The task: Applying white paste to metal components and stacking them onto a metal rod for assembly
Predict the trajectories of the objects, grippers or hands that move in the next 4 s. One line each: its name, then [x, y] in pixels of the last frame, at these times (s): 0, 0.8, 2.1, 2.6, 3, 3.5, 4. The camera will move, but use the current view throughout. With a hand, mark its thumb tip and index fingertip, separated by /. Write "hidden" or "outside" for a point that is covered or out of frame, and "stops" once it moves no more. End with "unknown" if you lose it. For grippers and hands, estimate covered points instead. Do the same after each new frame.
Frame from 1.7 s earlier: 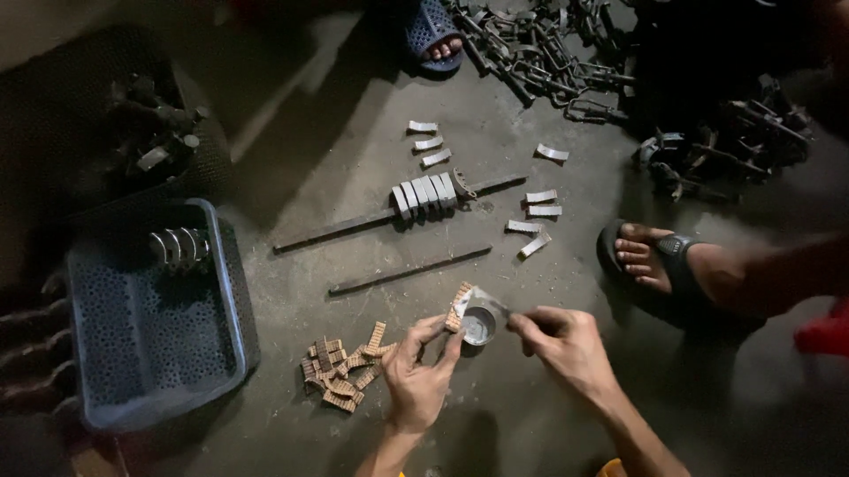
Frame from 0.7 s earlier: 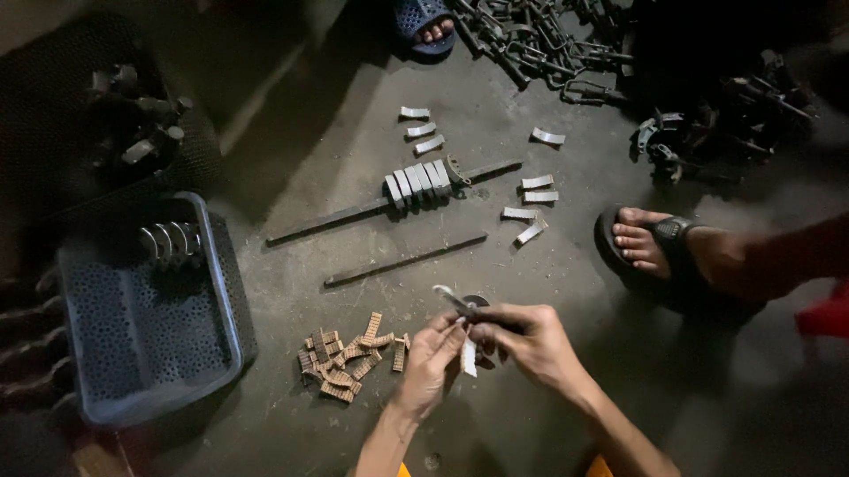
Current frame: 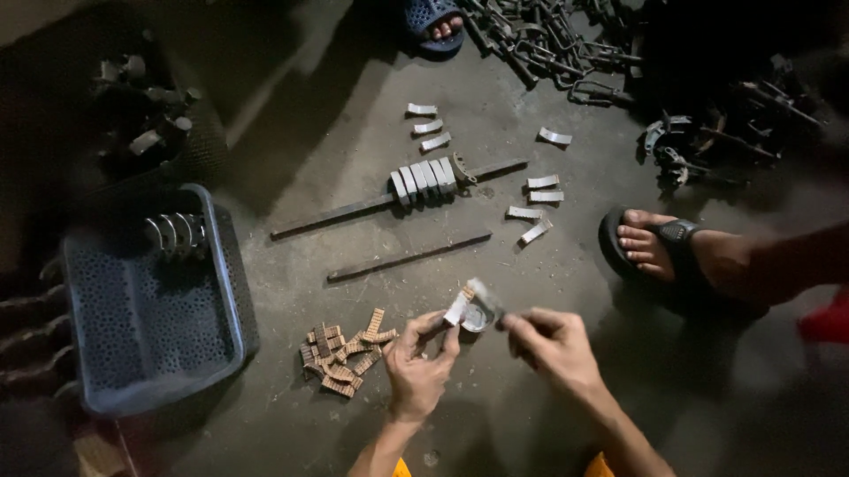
small metal paste spatula: [496, 309] [504, 305] [508, 336] [508, 347] [505, 318] [491, 333] [497, 322]
small curved ribbed friction pad: [459, 306] [469, 308] [471, 125] stops
small curved ribbed friction pad: hidden hidden hidden [326, 341] [389, 313] [453, 313] [459, 318]
left hand: [459, 333]/[447, 318] [463, 334]/[450, 330] [342, 298]/[333, 305] [320, 345]/[309, 332] [386, 332]/[372, 317] [456, 337]/[440, 334] [462, 346]/[444, 343]
right hand: [507, 325]/[503, 337] [514, 317]/[511, 320] [523, 356]/[518, 351] [518, 364]/[518, 350] [515, 335]/[507, 336] [494, 336]/[492, 353] [500, 335]/[500, 340]

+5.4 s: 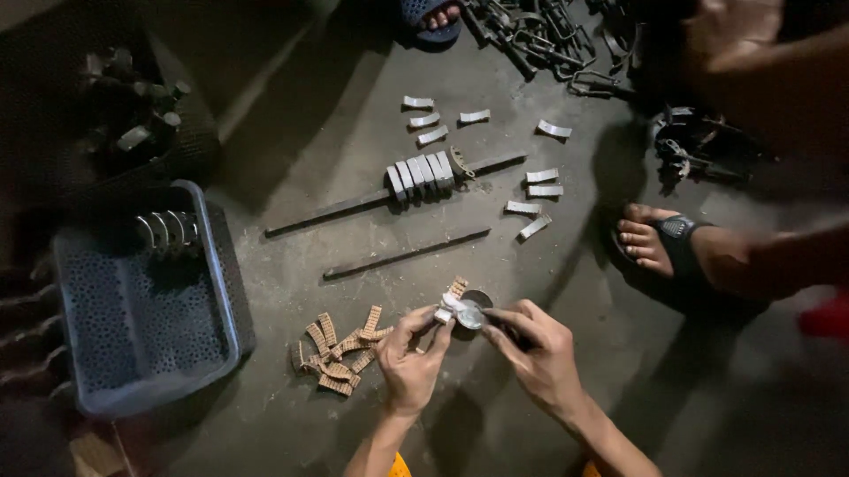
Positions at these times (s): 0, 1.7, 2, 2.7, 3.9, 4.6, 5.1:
small metal paste spatula: [486, 315] [509, 354] [489, 448] hidden [499, 323] [509, 321] [515, 332]
small curved ribbed friction pad: [451, 299] [414, 314] [387, 213] [463, 98] stops
left hand: [451, 328]/[437, 311] [410, 334]/[397, 315] [381, 231]/[374, 211] [443, 195]/[435, 185] [472, 331]/[469, 286] [295, 338]/[275, 322] [181, 262]/[168, 252]
right hand: [486, 334]/[486, 312] [517, 364]/[512, 378] [565, 347]/[564, 349] unknown

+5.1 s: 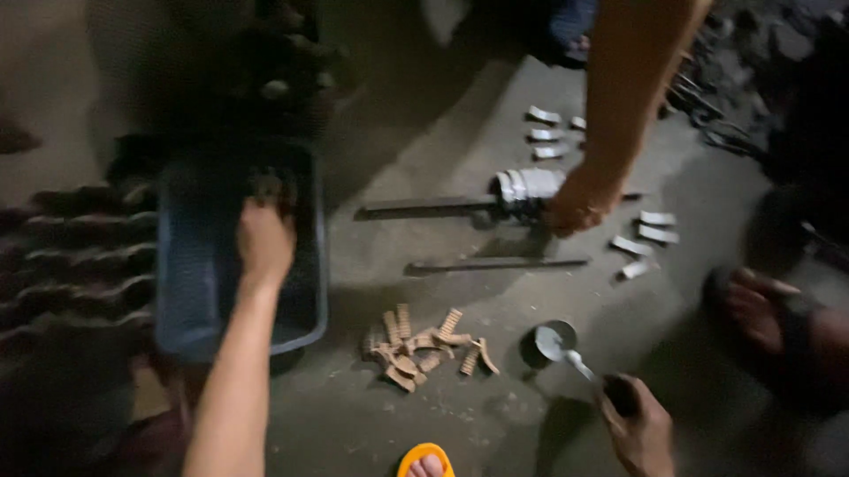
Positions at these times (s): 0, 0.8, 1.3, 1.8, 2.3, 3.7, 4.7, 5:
small metal paste spatula: [593, 378] [635, 397] [630, 414] [645, 442] [637, 426] [607, 412] [715, 225] [687, 174]
curved metal clutch shoe: [260, 200] [571, 373] [627, 407] [625, 407] [625, 421] [484, 202] [528, 193] [516, 196]
left hand: [283, 223]/[273, 210] [554, 412]/[553, 388] [610, 456]/[603, 425] [614, 456]/[602, 431] [601, 462]/[597, 444] [482, 232]/[474, 215] [513, 210]/[507, 199] [498, 203]/[480, 177]
right hand: [600, 401]/[612, 381] [649, 414]/[631, 417] [643, 435]/[631, 431] [660, 464]/[659, 459] [656, 451]/[652, 457] [618, 439]/[620, 415] [715, 241]/[713, 239] [688, 185]/[687, 188]

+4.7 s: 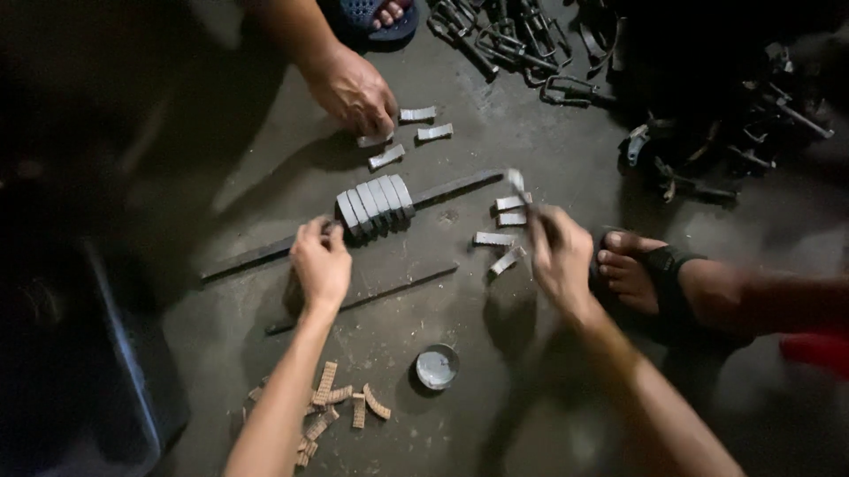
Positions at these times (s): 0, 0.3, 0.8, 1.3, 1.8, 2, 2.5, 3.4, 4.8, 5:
small metal paste spatula: [529, 204] [505, 148] [508, 145] [498, 193] [465, 399] [454, 397] [442, 399] [456, 459] [474, 437] [530, 393]
row of coated metal clutch shoes: [381, 201] [381, 201] [444, 183] [454, 176] stops
curved metal clutch shoe: [348, 213] [340, 219] [410, 192] [422, 187] stops
curved metal clutch shoe: [12, 305] [12, 305] [12, 305] [12, 305] [12, 305] [28, 287] [279, 426] outside outside [407, 434]
left hand: [343, 233]/[333, 223] [324, 230]/[301, 204] [404, 204]/[380, 177] [335, 305]/[336, 285] [75, 323]/[46, 308] [75, 308]/[63, 290] [313, 442]/[313, 421] outside/[408, 463] outside [415, 463]/[414, 444]
right hand: [533, 221]/[530, 220] [509, 160]/[511, 163] [509, 156]/[510, 160] [500, 209]/[498, 203] [480, 420]/[473, 393] [471, 421]/[464, 391] [452, 417]/[447, 397] outside/[467, 470] [482, 457]/[485, 461] [531, 418]/[519, 412]

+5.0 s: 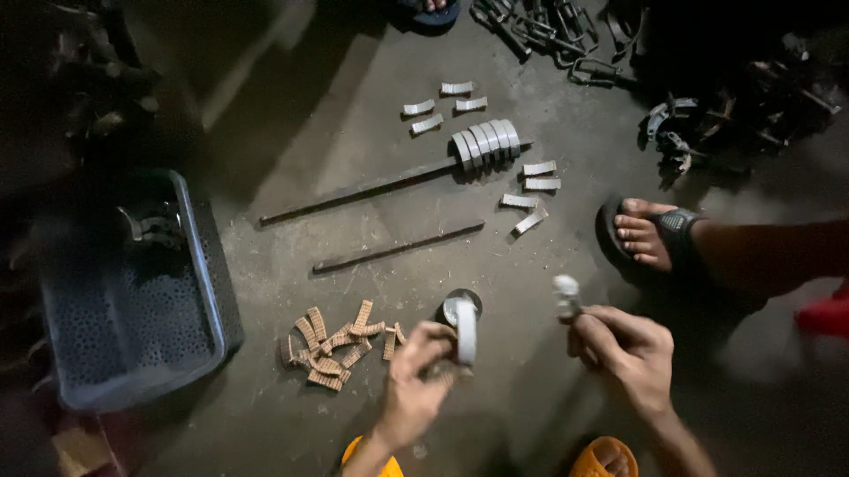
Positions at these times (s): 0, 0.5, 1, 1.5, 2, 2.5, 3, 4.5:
small metal paste spatula: [572, 307] [512, 392] [516, 343] [505, 335] [516, 326] [531, 352] [517, 333] [525, 353]
curved metal clutch shoe: [466, 333] [458, 160] stops
curved metal clutch shoe: [131, 224] [131, 224] [131, 224] [131, 228] [252, 308] [463, 331] [475, 334] [491, 350]
left hand: [467, 370]/[467, 352] [459, 183]/[448, 168] [330, 258]/[328, 271] [145, 254]/[130, 243] [269, 315]/[265, 302] [476, 376]/[473, 342] [487, 378]/[480, 366] [495, 395]/[494, 377]
right hand: [573, 326]/[561, 325] [520, 403]/[516, 404] [526, 365]/[525, 350] [511, 356]/[514, 347] [518, 345]/[523, 328] [543, 366]/[537, 372] [530, 354]/[528, 357] [535, 370]/[539, 380]

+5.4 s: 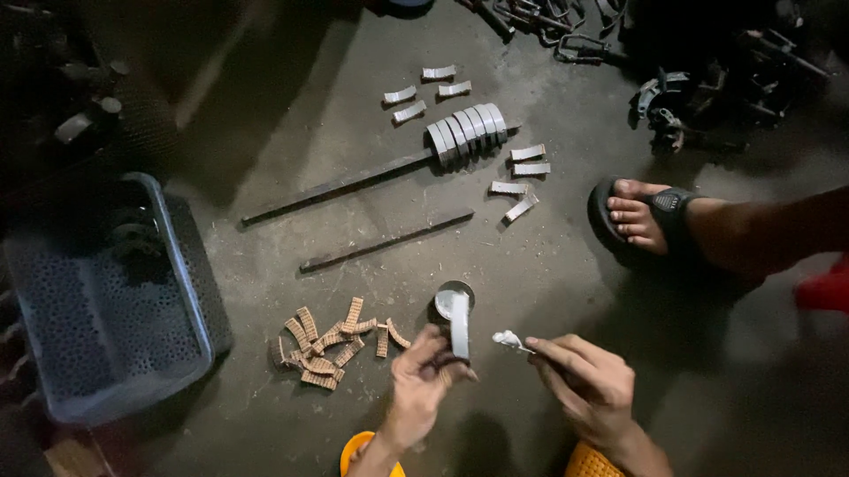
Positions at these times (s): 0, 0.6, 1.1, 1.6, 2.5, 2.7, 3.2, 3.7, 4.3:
small metal paste spatula: [529, 350] hidden hidden [495, 323] [503, 336] [503, 320] [507, 344] [508, 338] [522, 332]
curved metal clutch shoe: [459, 327] [418, 151] [431, 146] stops
curved metal clutch shoe: [133, 243] [133, 243] [133, 243] [133, 267] [466, 312] [468, 315] [466, 318] [472, 329] [485, 354]
left hand: [465, 364]/[467, 341] [424, 173]/[417, 167] [188, 253]/[192, 254] [145, 257]/[134, 265] [480, 359]/[480, 343] [477, 365]/[476, 339] [479, 369]/[473, 345] [476, 376]/[470, 352] [470, 390]/[472, 372]

